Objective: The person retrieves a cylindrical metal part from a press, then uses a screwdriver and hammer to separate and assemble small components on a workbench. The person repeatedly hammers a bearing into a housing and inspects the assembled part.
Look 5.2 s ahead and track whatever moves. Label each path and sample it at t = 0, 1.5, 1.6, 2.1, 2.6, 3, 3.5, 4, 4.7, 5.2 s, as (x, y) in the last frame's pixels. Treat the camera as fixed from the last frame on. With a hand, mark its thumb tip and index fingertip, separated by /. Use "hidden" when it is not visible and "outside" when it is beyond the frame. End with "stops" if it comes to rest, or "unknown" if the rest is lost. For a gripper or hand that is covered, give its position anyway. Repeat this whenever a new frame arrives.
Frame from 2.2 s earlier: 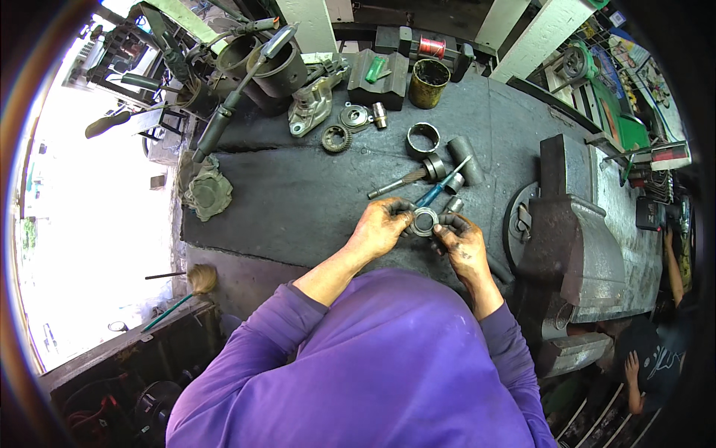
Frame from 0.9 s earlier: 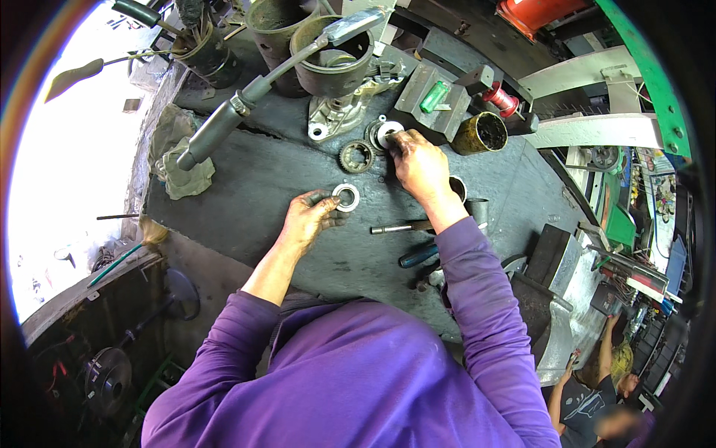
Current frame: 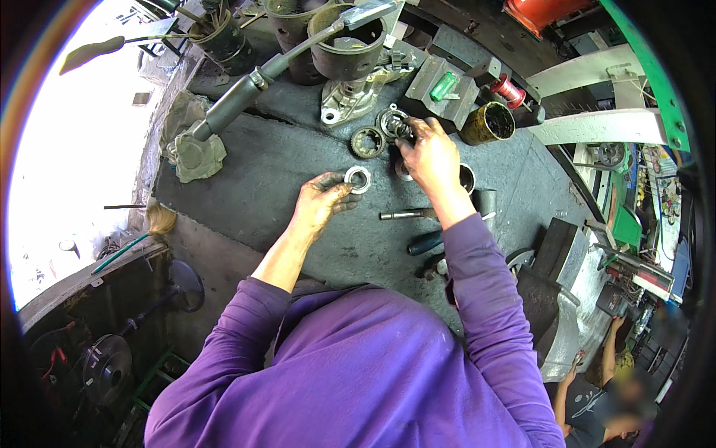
silver bearing ring: (357, 179) (422, 253) (423, 254) (424, 247) (426, 249) (428, 248) (438, 239) (429, 244) (429, 254) (429, 243)
thin dark washer: hidden (424, 249) (425, 251) (427, 244) (428, 245) (429, 246) hidden hidden (432, 254) (461, 258)
left hand: (348, 183)/(351, 178) (404, 256)/(415, 239) (406, 258)/(416, 240) (415, 258)/(421, 241) (414, 251)/(423, 242) (416, 252)/(421, 237) (418, 243)/(431, 235) (417, 241)/(427, 233) (423, 251)/(427, 245) (416, 243)/(418, 235)
right hand: (402, 142)/(411, 124) (432, 262)/(431, 249) (433, 262)/(432, 253) (436, 251)/(431, 247) (442, 246)/(435, 248) (440, 257)/(434, 253) (426, 272)/(437, 256) (443, 258)/(440, 241) (448, 258)/(437, 250) (458, 269)/(465, 262)

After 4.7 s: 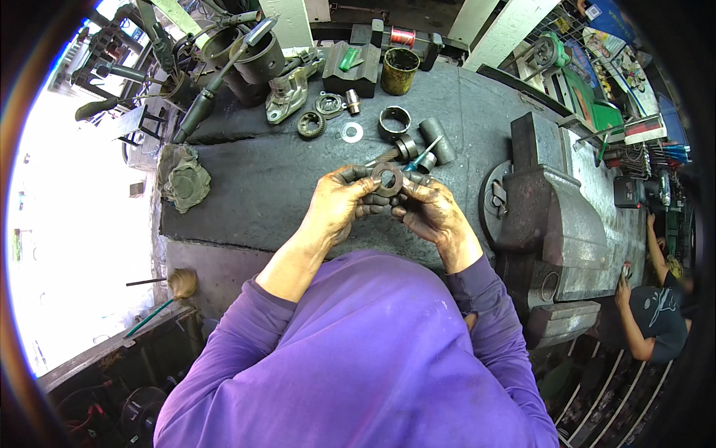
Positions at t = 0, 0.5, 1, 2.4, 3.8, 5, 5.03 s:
silver bearing ring: (385, 180) (381, 172) (391, 175) (394, 181) (395, 182) (407, 195) (409, 197)
thin dark washer: (387, 179) (414, 170) (393, 171) (396, 179) hidden (407, 194) (409, 196)
left hand: (375, 177)/(380, 174) (368, 174)/(370, 171) (380, 180)/(382, 173) (382, 181)/(383, 173) (378, 176)/(382, 175) (392, 194)/(393, 187) (396, 194)/(397, 187)
right hand: (404, 177)/(391, 174) (416, 181)/(420, 173) (401, 197)/(399, 181) (404, 180)/(403, 177) (406, 176)/(408, 183) (416, 195)/(417, 192) (420, 195)/(421, 193)

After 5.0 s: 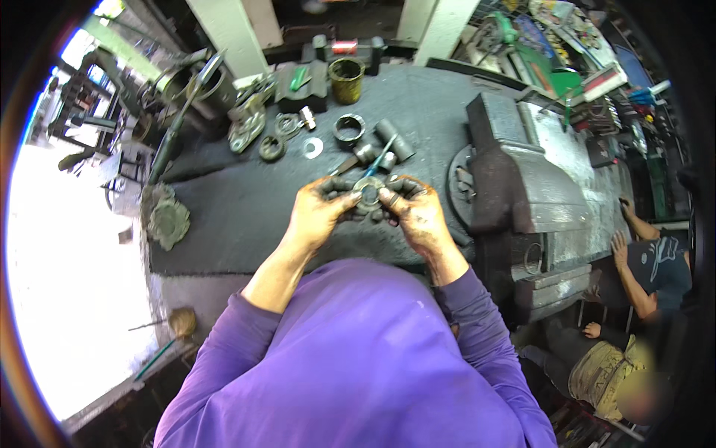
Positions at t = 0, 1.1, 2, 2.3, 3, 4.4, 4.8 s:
silver bearing ring: (369, 194) (502, 101) (502, 116) stops
left hand: (356, 193)/(357, 187) (488, 108)/(495, 94) (491, 132)/(488, 107) stops
right hand: (379, 190)/(380, 188) (552, 228)/(572, 214) (553, 232)/(570, 220) stops

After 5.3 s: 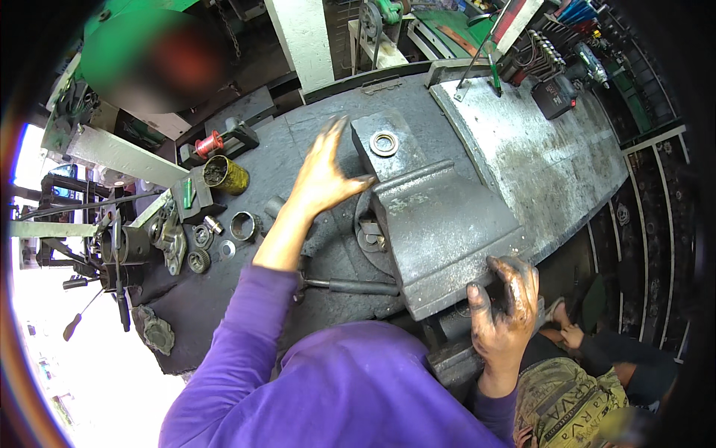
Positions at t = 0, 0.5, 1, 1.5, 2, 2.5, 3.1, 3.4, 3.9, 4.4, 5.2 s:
ball-peen hammer: (333, 286) (333, 286) (335, 275) (340, 285) (383, 369) (543, 360) (545, 192) (510, 187) (509, 180) (506, 174) (505, 175)
steel socket: hidden (291, 240) (291, 240) (291, 240) (291, 240) (290, 233) (311, 195) (325, 205) (358, 151) (381, 139) (382, 141)
left hand: (362, 182)/(342, 123) (267, 301)/(253, 284) (270, 299)/(239, 281) (270, 296)/(238, 279) (299, 271)/(284, 252) (299, 253)/(297, 235) (316, 212)/(291, 175) (329, 221)/(312, 183) (361, 172)/(333, 121) (378, 158)/(364, 97) (379, 161)/(369, 100)
right hand: (468, 289)/(492, 263) (341, 383)/(344, 360) (353, 285)/(349, 268) (354, 297)/(361, 281) (368, 392)/(379, 373) (525, 393)/(515, 355) (554, 228)/(519, 223) (524, 215)/(499, 225) (523, 206)/(498, 219) (516, 203)/(493, 216) (515, 201)/(492, 217)

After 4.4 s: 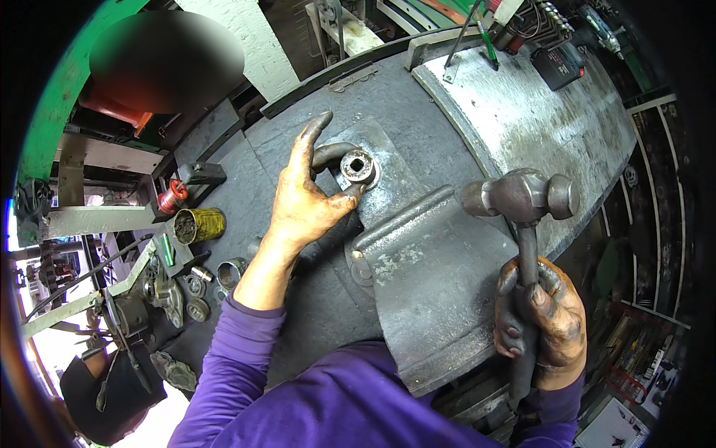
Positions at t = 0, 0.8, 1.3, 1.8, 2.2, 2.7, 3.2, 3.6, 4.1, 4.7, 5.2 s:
silver bearing ring: (367, 175) (367, 175) (359, 180) (359, 180) (357, 182) (354, 184) hidden hidden hidden hidden (362, 173)
ball-peen hammer: (527, 241) (525, 243) (523, 245) (503, 179) (414, 140) (400, 153) (393, 146) (394, 140) (399, 150) (401, 150) (429, 111)
steel socket: (357, 167) (359, 168) (362, 168) (364, 166) (361, 170) (356, 174) (354, 176) (354, 175) (354, 175) (353, 176) (251, 166)
left hand: (358, 188)/(325, 114) (359, 190)/(332, 117) (367, 191)/(353, 157) (368, 189)/(358, 155) (367, 190)/(357, 153) (367, 190)/(359, 151) (369, 190)/(358, 153) (369, 188)/(357, 151) (369, 190)/(359, 152) (366, 188)/(356, 151) (274, 176)/(255, 161)
right hand: (537, 290)/(504, 282) (534, 290)/(503, 281) (536, 285)/(504, 277) (497, 215)/(491, 192) (415, 164)/(432, 155) (412, 164)/(429, 156) (405, 159)/(426, 144) (403, 148)/(423, 133) (405, 162)/(427, 149) (412, 157)/(430, 153) (433, 124)/(449, 135)

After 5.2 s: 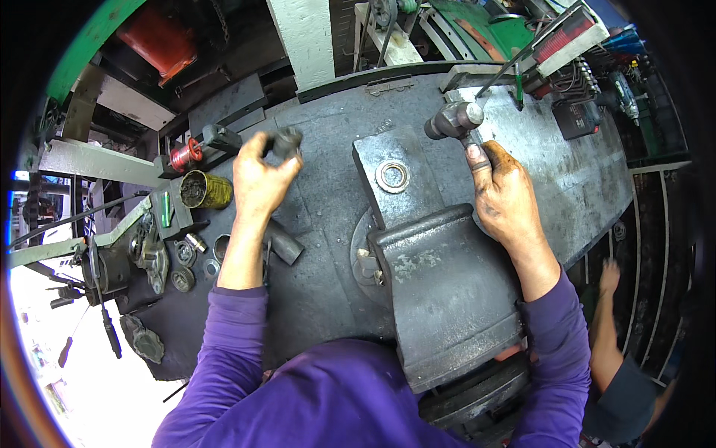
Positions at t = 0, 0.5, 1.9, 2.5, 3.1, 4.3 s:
silver bearing ring: (392, 176) (392, 176) (382, 183) (377, 170) (380, 171) (372, 167)
ball-peen hammer: (465, 136) (460, 139) (455, 143) (451, 144) (454, 143) (431, 149)
steel socket: (285, 142) (298, 192) (298, 192) (298, 192) (298, 192) hidden
left hand: (300, 158)/(284, 139) (375, 201)/(370, 153) (362, 207)/(379, 179) (359, 170)/(355, 158) (380, 195)/(361, 159) (370, 188)/(369, 149)
right hand: (470, 148)/(478, 161) (464, 150)/(475, 166) (461, 152)/(471, 163) (457, 152)/(469, 158) (458, 153)/(470, 163) (445, 160)/(456, 168)

